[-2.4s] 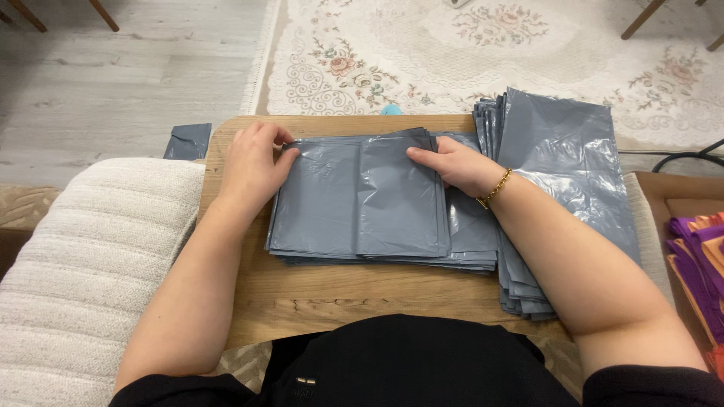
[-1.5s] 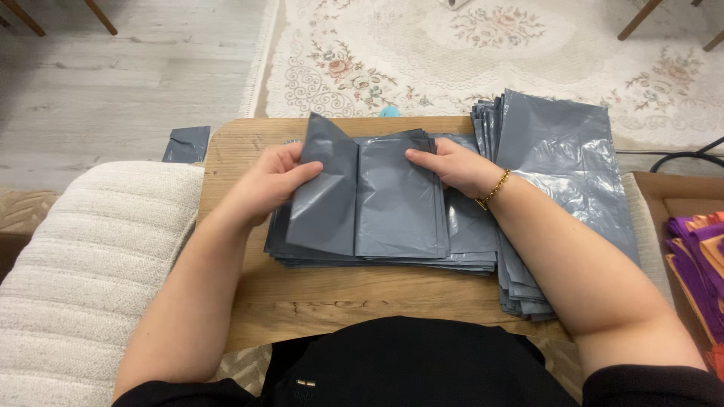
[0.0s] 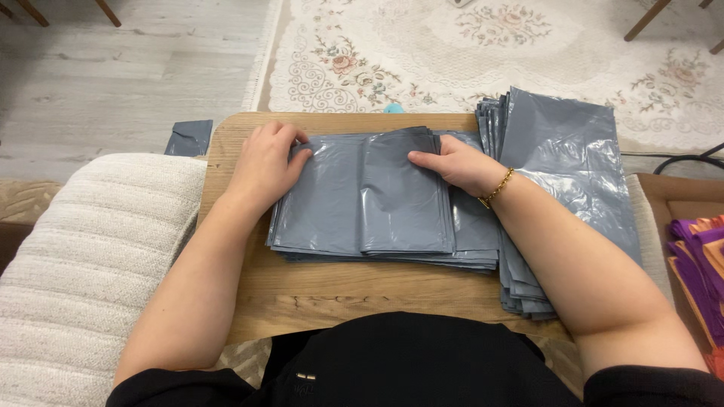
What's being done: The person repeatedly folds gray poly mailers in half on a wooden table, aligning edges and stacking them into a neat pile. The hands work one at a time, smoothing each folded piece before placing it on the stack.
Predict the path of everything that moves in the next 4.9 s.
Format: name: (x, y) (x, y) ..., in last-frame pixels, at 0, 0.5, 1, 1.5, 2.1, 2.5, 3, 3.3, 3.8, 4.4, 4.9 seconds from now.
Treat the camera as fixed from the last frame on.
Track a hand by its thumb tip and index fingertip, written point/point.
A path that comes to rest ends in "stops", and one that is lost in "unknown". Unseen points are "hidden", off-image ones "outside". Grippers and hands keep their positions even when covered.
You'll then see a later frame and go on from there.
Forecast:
bunch of gray poly mailers: (406, 192) (406, 192) (408, 193) (408, 191) (408, 192) (406, 193) (407, 193) (408, 192) (423, 194) (412, 192) (404, 196)
gray poly mailer: (360, 193) (360, 192) (360, 193) (396, 190) hidden hidden hidden hidden hidden hidden hidden
gray poly mailer: hidden hidden hidden hidden (360, 193) (359, 194) (360, 193) (360, 192) (390, 190) (405, 192) hidden
left hand: (307, 154)/(300, 142) (307, 145)/(299, 135) (350, 177)/(354, 164) (388, 227)/(396, 211) (300, 154)/(291, 139) (298, 147)/(290, 143) (309, 145)/(295, 132) (322, 166)/(317, 171) (369, 175)/(389, 174) (423, 220)/(421, 174) (448, 290)/(476, 168)
right hand: (411, 157)/(423, 160) (411, 157)/(424, 162) (419, 134)/(413, 160) (409, 163)/(420, 164) (411, 161)/(427, 164) (410, 162)/(423, 164) (411, 162)/(424, 163) (411, 162)/(411, 166) (422, 136)/(408, 155) (413, 154)/(408, 156) (410, 149)/(419, 158)

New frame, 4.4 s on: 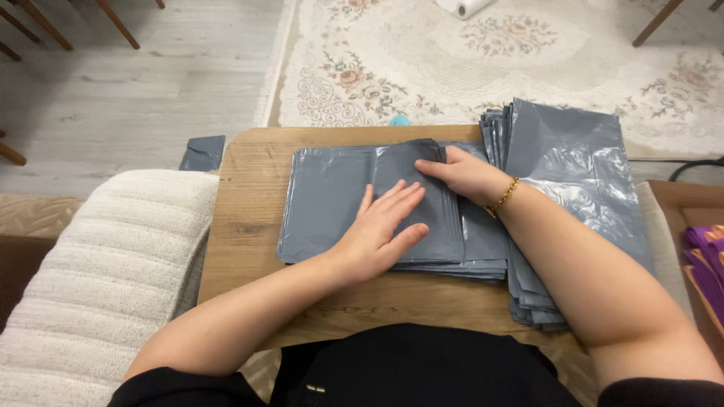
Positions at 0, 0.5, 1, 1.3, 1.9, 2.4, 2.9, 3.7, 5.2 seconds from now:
left hand: (426, 231)/(424, 187) (448, 300)/(475, 181) (459, 264)/(475, 181) (488, 251)/(487, 184) (490, 236)/(474, 197) (488, 233)/(463, 211) (371, 166)/(365, 164) (316, 172)/(309, 164) (322, 158)/(317, 154)
right hand: (418, 167)/(413, 168) (415, 161)/(425, 170) (424, 160)/(432, 169) (421, 161)/(437, 173) (425, 161)/(434, 170) (425, 162)/(433, 168) (425, 161)/(435, 168) (419, 164)/(424, 168) (419, 167)/(421, 168)

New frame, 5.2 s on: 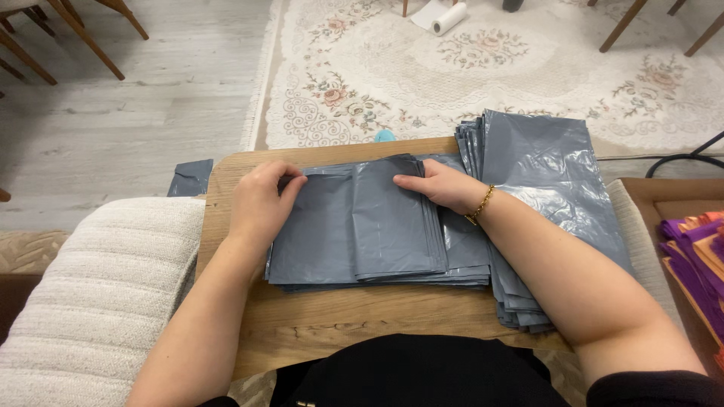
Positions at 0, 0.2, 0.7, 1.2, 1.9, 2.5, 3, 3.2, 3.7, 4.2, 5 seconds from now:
gray poly mailer: (351, 225) (351, 225) (353, 222) (349, 224) (390, 220) hidden hidden hidden hidden hidden hidden
gray poly mailer: hidden hidden hidden hidden hidden (350, 223) (351, 223) (351, 223) (366, 214) (392, 220) hidden
left hand: (301, 179)/(296, 176) (305, 183)/(300, 180) (302, 176)/(297, 175) (316, 225)/(303, 207) (352, 215)/(353, 200) (305, 188)/(303, 179) (312, 186)/(295, 162) (314, 203)/(299, 184) (350, 202)/(369, 202) (406, 271)/(410, 226) (305, 188)/(302, 179)

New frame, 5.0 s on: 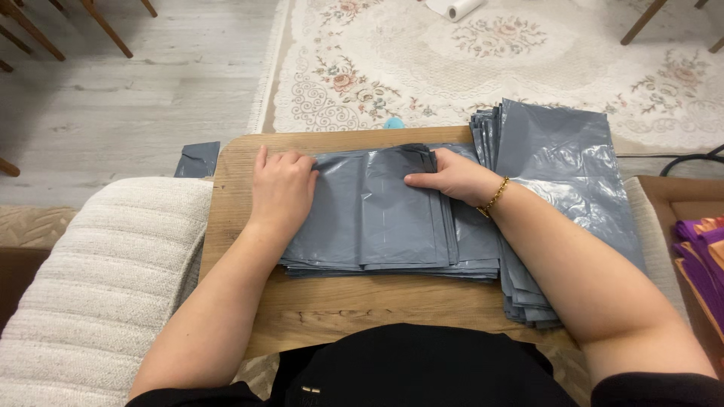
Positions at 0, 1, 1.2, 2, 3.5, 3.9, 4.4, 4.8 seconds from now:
gray poly mailer: (360, 210) (358, 210) (360, 210) (359, 211) (356, 207) (400, 207) hidden hidden
left hand: (315, 173)/(312, 164) (316, 173)/(313, 152) (318, 170)/(320, 153) (335, 168)/(336, 155) (336, 196)/(341, 175) (416, 271)/(426, 222) (303, 169)/(296, 156) (296, 174)/(284, 162)
right hand: (407, 181)/(406, 173) (407, 181)/(408, 174) (408, 181)/(407, 173) (408, 181)/(409, 172) (410, 164)/(405, 171) (408, 181)/(400, 171) stops

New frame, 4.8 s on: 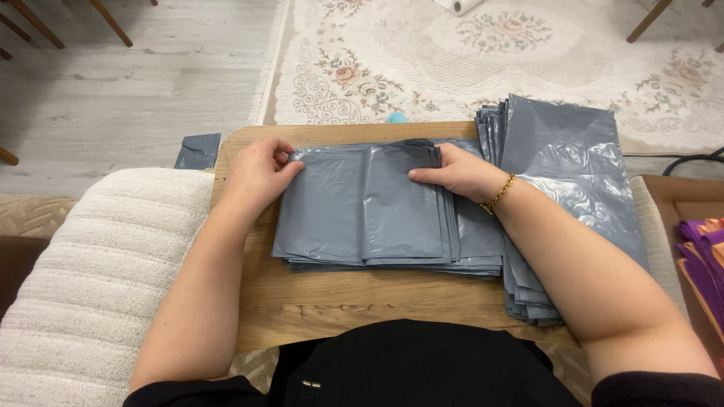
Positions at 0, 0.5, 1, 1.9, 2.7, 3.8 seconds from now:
gray poly mailer: (362, 203) (361, 204) (361, 203) (404, 201) hidden hidden
gray poly mailer: hidden hidden hidden hidden (362, 204) (399, 199)
left hand: (298, 167)/(286, 155) (290, 157)/(284, 150) (286, 147)/(280, 148) (423, 273)/(437, 214) (306, 167)/(285, 142) (376, 192)/(388, 185)
right hand: (412, 176)/(407, 171) (411, 176)/(408, 171) (412, 176)/(407, 171) (413, 171)/(408, 159) (417, 149)/(424, 169) (429, 133)/(407, 152)

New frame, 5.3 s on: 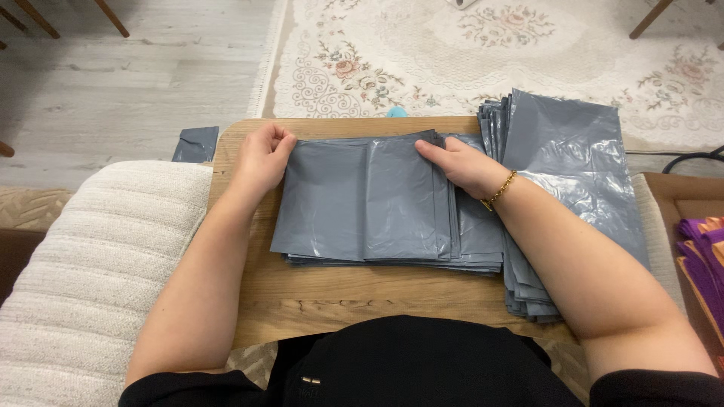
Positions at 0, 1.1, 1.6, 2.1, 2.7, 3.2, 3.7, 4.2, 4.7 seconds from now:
gray poly mailer: (363, 199) (402, 201) hidden hidden hidden hidden hidden hidden hidden
gray poly mailer: hidden hidden (349, 199) (349, 199) (349, 199) (358, 200) (360, 198) (398, 199) (400, 201)
left hand: (293, 136)/(289, 142) (379, 193)/(381, 174) (276, 137)/(275, 129) (283, 120)/(278, 121) (227, 111)/(194, 80) (314, 157)/(306, 142) (326, 154)/(310, 141) (402, 218)/(407, 195) (361, 176)/(362, 165)
right hand: (419, 145)/(431, 160) (415, 160)/(425, 160) (414, 160)/(427, 157) (414, 161)/(427, 158) (414, 161)/(427, 158) (414, 161)/(423, 157) (415, 160)/(424, 157) (423, 135)/(413, 164) (414, 169)/(422, 158)

